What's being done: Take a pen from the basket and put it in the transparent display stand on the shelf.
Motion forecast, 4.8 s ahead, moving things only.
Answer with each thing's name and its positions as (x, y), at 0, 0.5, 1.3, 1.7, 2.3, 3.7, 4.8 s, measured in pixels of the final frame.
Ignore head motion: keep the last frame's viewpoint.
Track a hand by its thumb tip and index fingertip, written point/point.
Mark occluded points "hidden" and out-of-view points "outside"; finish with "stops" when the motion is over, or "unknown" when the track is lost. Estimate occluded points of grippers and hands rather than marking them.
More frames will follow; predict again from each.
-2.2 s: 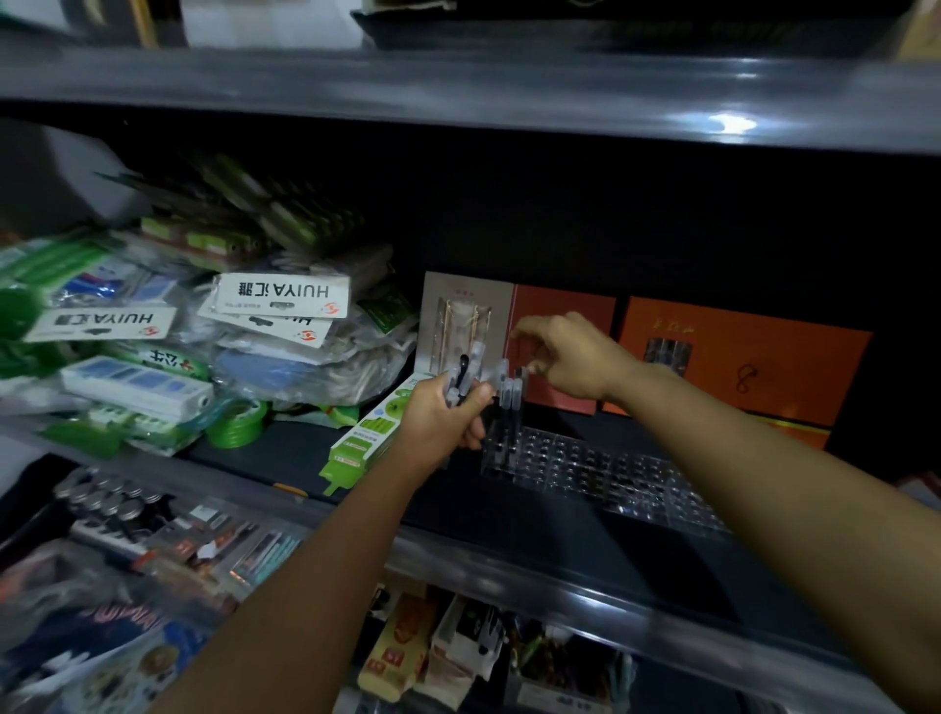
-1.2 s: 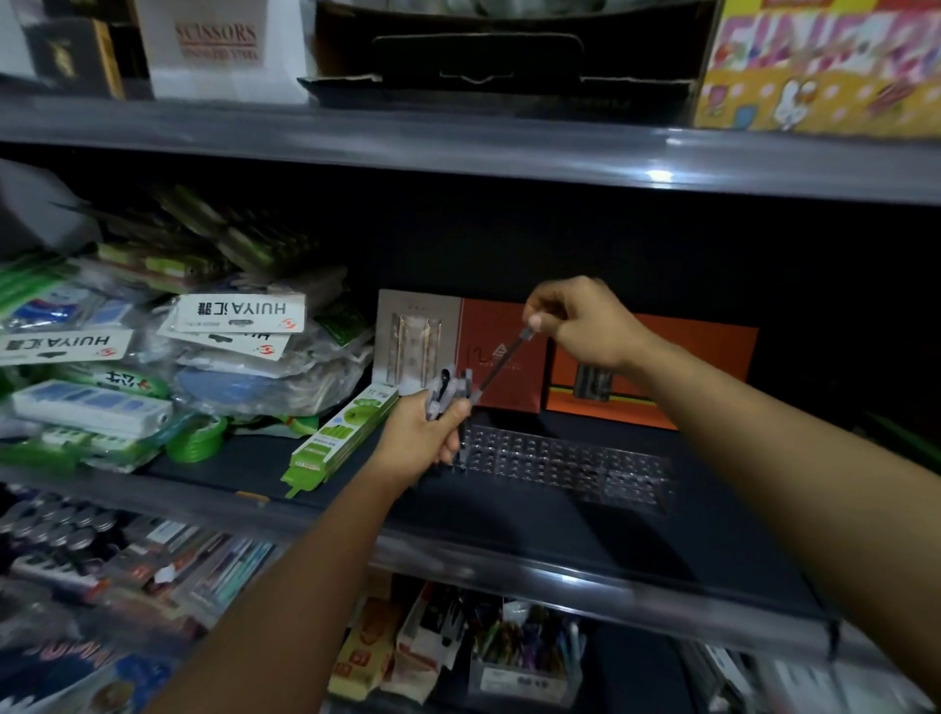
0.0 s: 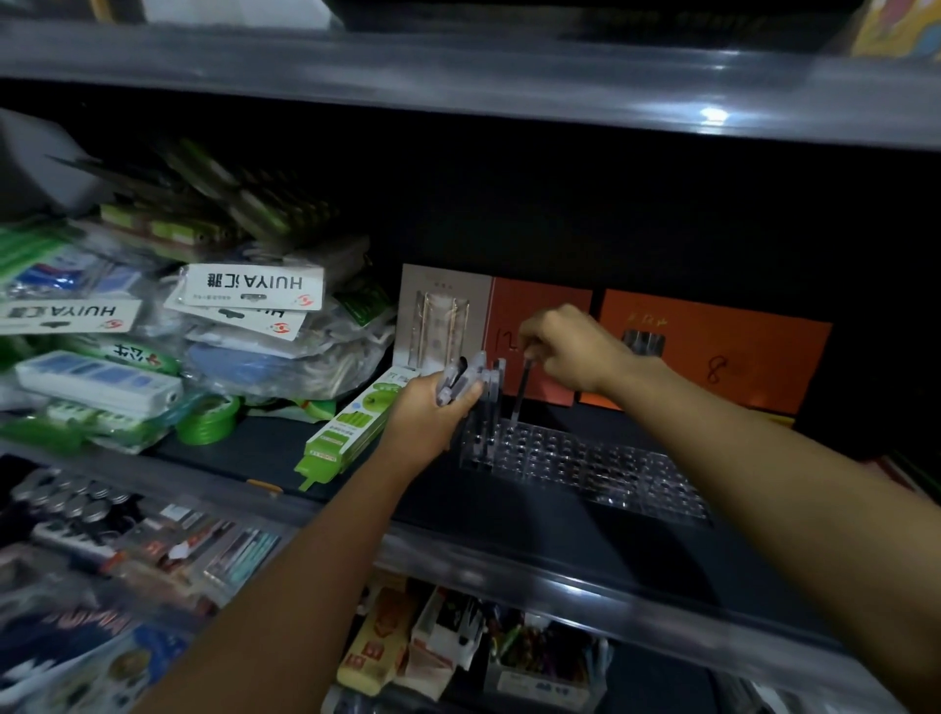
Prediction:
black pen with clear cap: hidden hidden hidden (506, 347) (531, 376) hidden hidden
black pen with clear cap: hidden hidden hidden hidden hidden (471, 377) (542, 366)
left hand: (478, 378)/(462, 408) (466, 393)/(454, 413) (500, 385)/(495, 396) (492, 396)/(485, 405) (491, 393)/(471, 413) (483, 389)/(492, 398) (481, 372)/(480, 392)
right hand: (548, 353)/(530, 360) (527, 364)/(514, 363) (481, 365)/(488, 358) (541, 288)/(540, 295) (557, 328)/(543, 327) (480, 355)/(466, 335) (574, 316)/(569, 319)

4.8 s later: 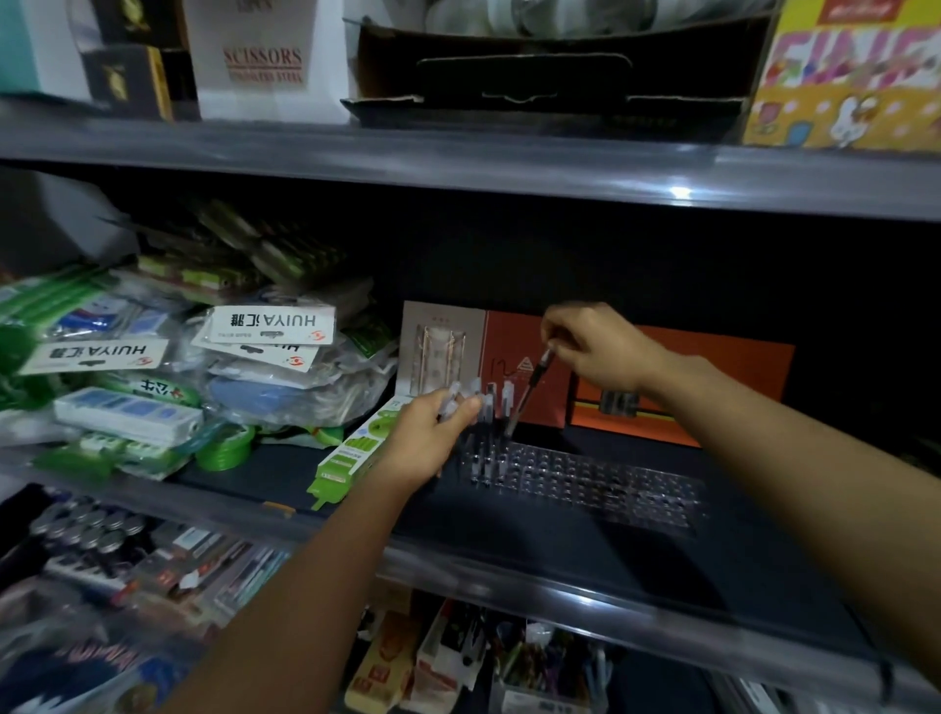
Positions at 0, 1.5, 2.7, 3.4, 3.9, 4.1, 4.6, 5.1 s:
bunch of black pens with clear caps: (450, 403) (456, 412) (488, 413) hidden hidden hidden hidden hidden
black pen with clear cap: (529, 389) (501, 421) hidden hidden hidden hidden hidden hidden
black pen with clear cap: hidden hidden (520, 395) (544, 404) (526, 415) (520, 413) (520, 421) hidden
left hand: (476, 394)/(476, 413) (468, 416)/(478, 430) (501, 423)/(510, 418) (501, 422)/(498, 434) (479, 427)/(489, 435) (480, 428)/(490, 436) (480, 428)/(488, 437) (500, 424)/(507, 425)
right hand: (556, 343)/(551, 346) (513, 383)/(502, 388) (542, 376)/(543, 369) (560, 369)/(563, 370) (538, 387)/(536, 387) (528, 381)/(527, 383) (522, 391)/(520, 385) (497, 394)/(495, 396)

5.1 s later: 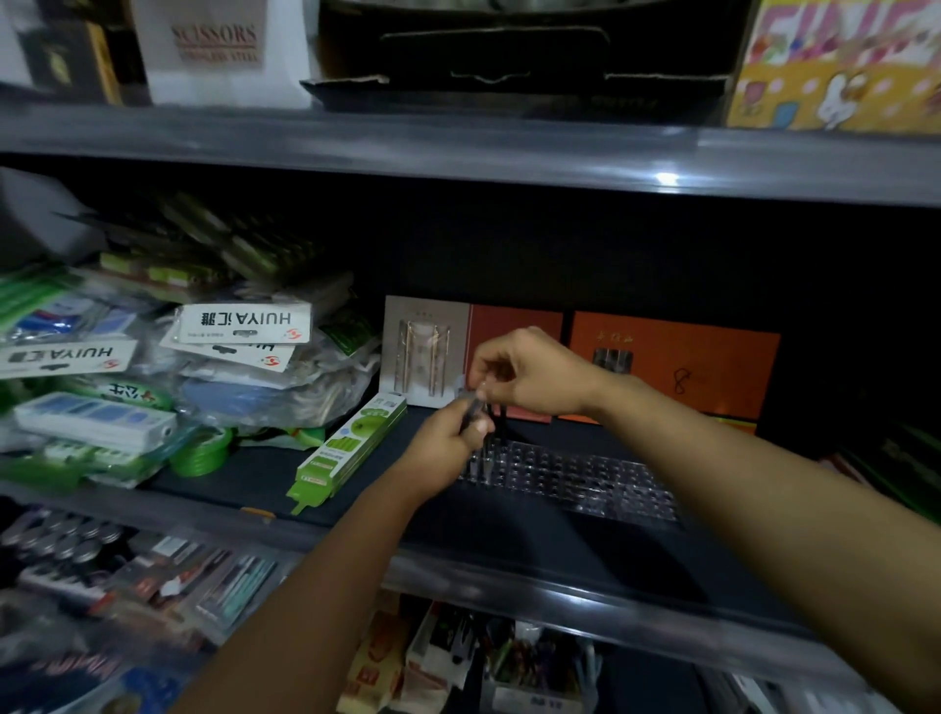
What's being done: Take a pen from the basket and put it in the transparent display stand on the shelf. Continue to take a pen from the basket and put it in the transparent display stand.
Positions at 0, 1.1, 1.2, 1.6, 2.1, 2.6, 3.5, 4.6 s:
black pen with clear cap: (473, 414) (509, 417) (506, 417) (499, 424) hidden hidden hidden hidden
left hand: (484, 422)/(490, 423) (441, 448)/(459, 448) (435, 450)/(457, 449) (426, 449)/(449, 449) (290, 486)/(303, 469) outside outside outside
right hand: (479, 392)/(476, 393) (522, 378)/(514, 372) (518, 383)/(511, 382) (501, 396)/(495, 390) (355, 458)/(346, 435) outside outside outside

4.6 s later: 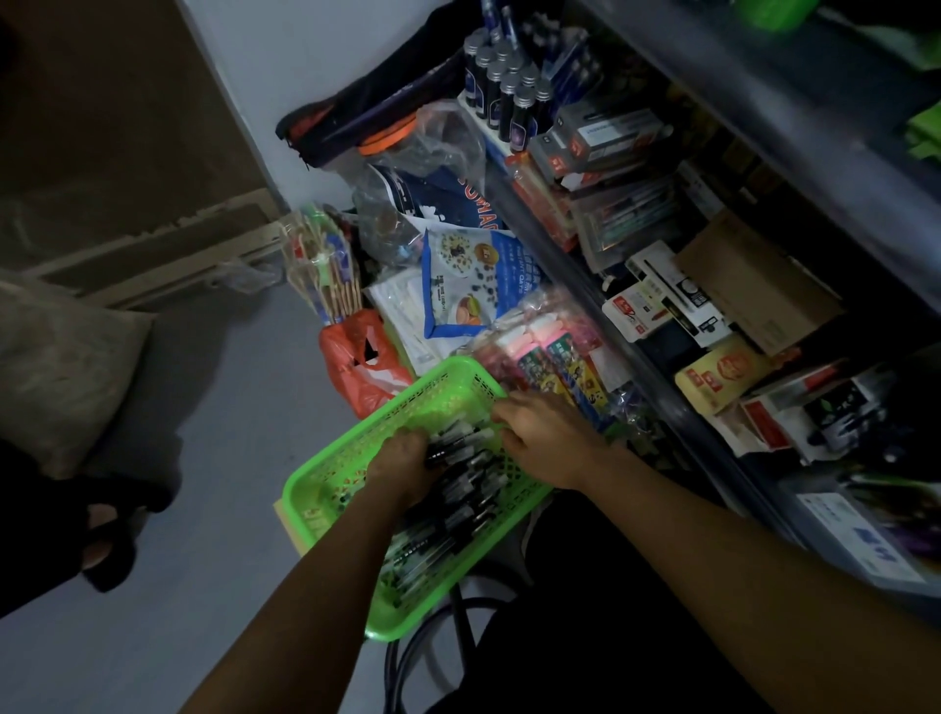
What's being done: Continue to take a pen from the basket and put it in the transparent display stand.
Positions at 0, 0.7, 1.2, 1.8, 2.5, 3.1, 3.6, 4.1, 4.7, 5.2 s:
bunch of black pens with clear caps: (448, 445) (495, 364) outside outside outside outside outside outside outside outside
left hand: (442, 464)/(423, 444) (478, 378)/(468, 353) outside outside outside outside outside outside outside outside
right hand: (503, 423)/(499, 419) (579, 357)/(566, 342) outside unknown

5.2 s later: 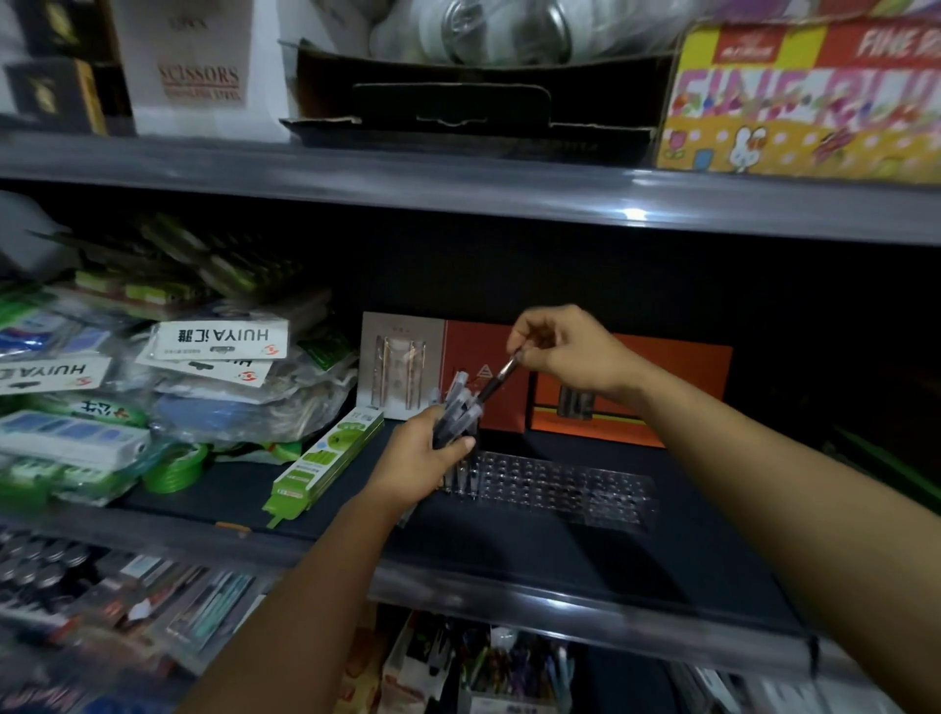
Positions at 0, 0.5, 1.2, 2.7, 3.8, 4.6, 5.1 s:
black pen with clear cap: (498, 377) (504, 369) (503, 417) (491, 429) hidden hidden hidden
black pen with clear cap: hidden hidden hidden hidden (527, 371) (496, 413) (492, 433)
left hand: (473, 435)/(470, 423) (464, 435)/(463, 413) (471, 429)/(469, 413) (472, 432)/(469, 431) (452, 439)/(449, 440) (462, 438)/(465, 436) (463, 441)/(464, 441)
right hand: (521, 357)/(512, 356) (544, 325)/(534, 327) (532, 377)/(517, 381) (485, 391)/(476, 379) (560, 318)/(550, 318) (508, 370)/(501, 373) (499, 404)/(493, 403)

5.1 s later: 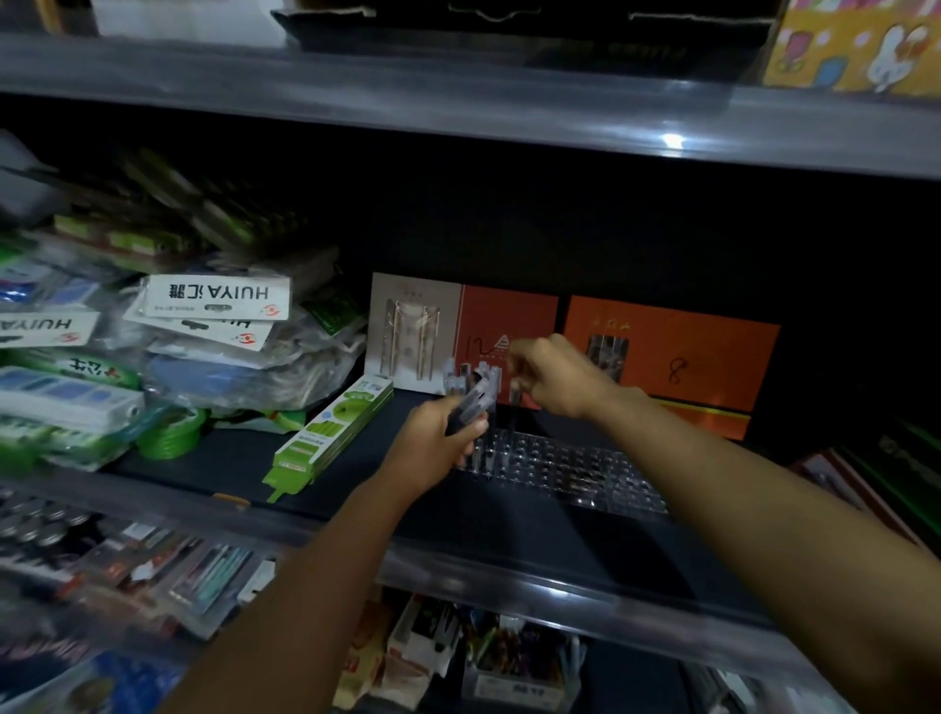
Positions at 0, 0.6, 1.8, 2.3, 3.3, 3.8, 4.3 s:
bunch of black pens with clear caps: (470, 406) (474, 408) (459, 390) (452, 393) (506, 399) (501, 394) (497, 392)
black pen with clear cap: hidden hidden (524, 394) (512, 414) hidden hidden hidden
black pen with clear cap: hidden hidden hidden hidden hidden (571, 363) (555, 393)
left hand: (481, 419)/(483, 419) (484, 416)/(484, 411) (472, 393)/(475, 392) (467, 395)/(469, 401) (529, 409)/(539, 408) (520, 400)/(528, 405) (515, 395)/(522, 404)
right hand: (522, 379)/(515, 378) (483, 383)/(483, 377) (538, 343)/(535, 350) (524, 376)/(512, 379) (531, 379)/(529, 373) (620, 314)/(613, 314) (580, 345)/(574, 347)

